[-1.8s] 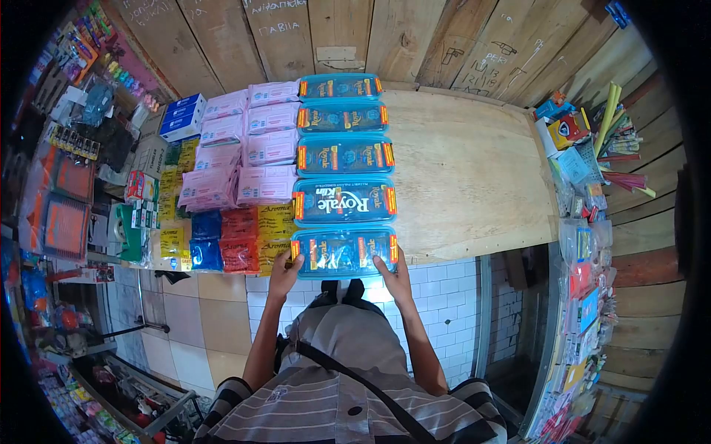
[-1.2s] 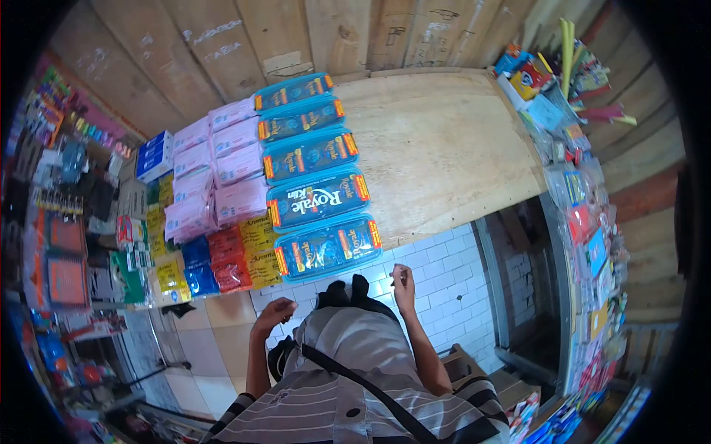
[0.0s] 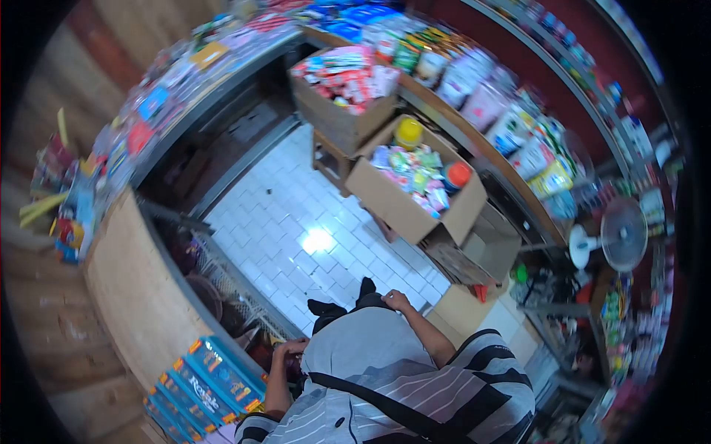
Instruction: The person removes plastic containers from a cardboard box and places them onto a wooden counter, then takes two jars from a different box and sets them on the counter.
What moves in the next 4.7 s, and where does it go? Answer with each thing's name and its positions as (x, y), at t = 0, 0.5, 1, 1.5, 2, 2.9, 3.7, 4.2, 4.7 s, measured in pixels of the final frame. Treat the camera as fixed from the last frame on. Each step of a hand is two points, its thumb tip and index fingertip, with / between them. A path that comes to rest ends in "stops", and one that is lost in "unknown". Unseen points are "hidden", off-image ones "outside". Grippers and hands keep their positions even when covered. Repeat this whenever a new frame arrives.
orange plastic tub: (458, 174) (458, 174) (458, 174) (458, 174) (457, 172) (423, 196) stops
plain yellow plastic tub: (410, 131) (410, 131) (410, 131) (410, 131) (410, 131) (411, 133) (409, 140) (396, 167) (396, 169)
left hand: (314, 338)/(310, 345) (330, 323)/(319, 332) (338, 279)/(325, 291) (346, 206)/(335, 219) (382, 163)/(373, 173) (411, 136)/(411, 118) (412, 143)/(413, 123) (401, 169)/(400, 150) (412, 141)/(396, 145)
right hand: (379, 299)/(386, 298) (422, 313)/(423, 319) (419, 289)/(420, 295) (459, 194)/(463, 195) (454, 169)/(474, 161) (419, 187)/(437, 184) (456, 175)/(446, 187) (450, 175)/(445, 190) (459, 165)/(457, 186)

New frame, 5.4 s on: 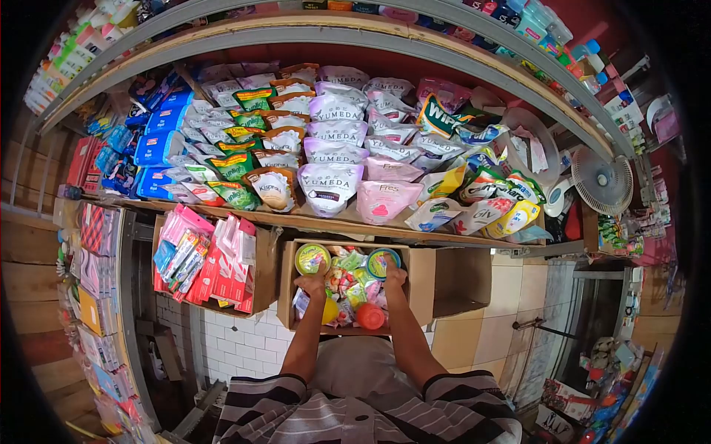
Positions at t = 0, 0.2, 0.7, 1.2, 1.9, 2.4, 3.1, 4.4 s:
yellow-green tub with labeled lid: (312, 260) (311, 260) (318, 261) (317, 290) (288, 354) (259, 418) outside outside
blue tub with labeled lid: (383, 263) (382, 264) (384, 267) (384, 294) (361, 330) (299, 366) (244, 432) outside
left hand: (323, 259)/(306, 275) (323, 260)/(305, 273) (325, 264)/(309, 269) (319, 297)/(319, 291) (301, 355)/(292, 343) (276, 412)/(258, 401) outside outside
right hand: (384, 254)/(393, 268) (384, 257)/(390, 266) (386, 261)/(393, 272) (389, 286)/(387, 281) (360, 319)/(360, 311) (291, 361)/(290, 356) (232, 435)/(238, 430) outside

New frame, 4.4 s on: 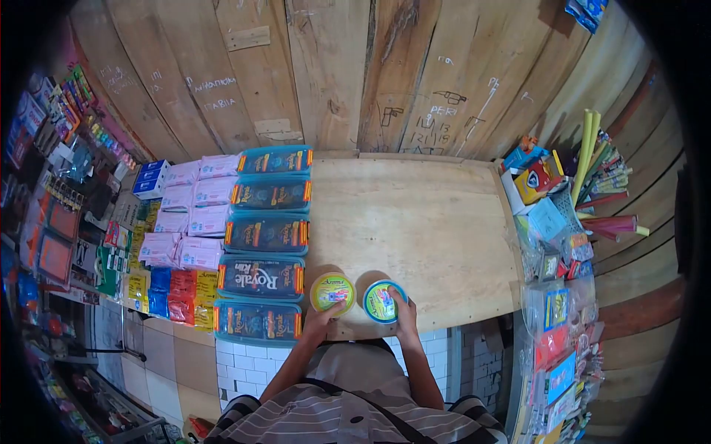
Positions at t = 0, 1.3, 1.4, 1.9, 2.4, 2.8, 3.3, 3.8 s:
yellow-green tub with labeled lid: (332, 293) (336, 186) (337, 181) (334, 158) (330, 151) (328, 150) (325, 141) (325, 141)
blue tub with labeled lid: (384, 302) (382, 271) (382, 270) (383, 272) (382, 269) (376, 250) (348, 179) (336, 159)
left hand: (343, 305)/(337, 296) (346, 205)/(324, 199) (346, 200)/(324, 191) (344, 173)/(322, 169) (341, 165)/(321, 161) (341, 163)/(319, 165) (337, 165)/(342, 183) (324, 154)/(322, 155)
right hand: (392, 289)/(389, 291) (388, 258)/(389, 262) (388, 257)/(389, 261) (388, 259)/(390, 264) (387, 257)/(389, 262) (379, 238)/(386, 241) (348, 185)/(355, 162) (348, 170)/(341, 149)

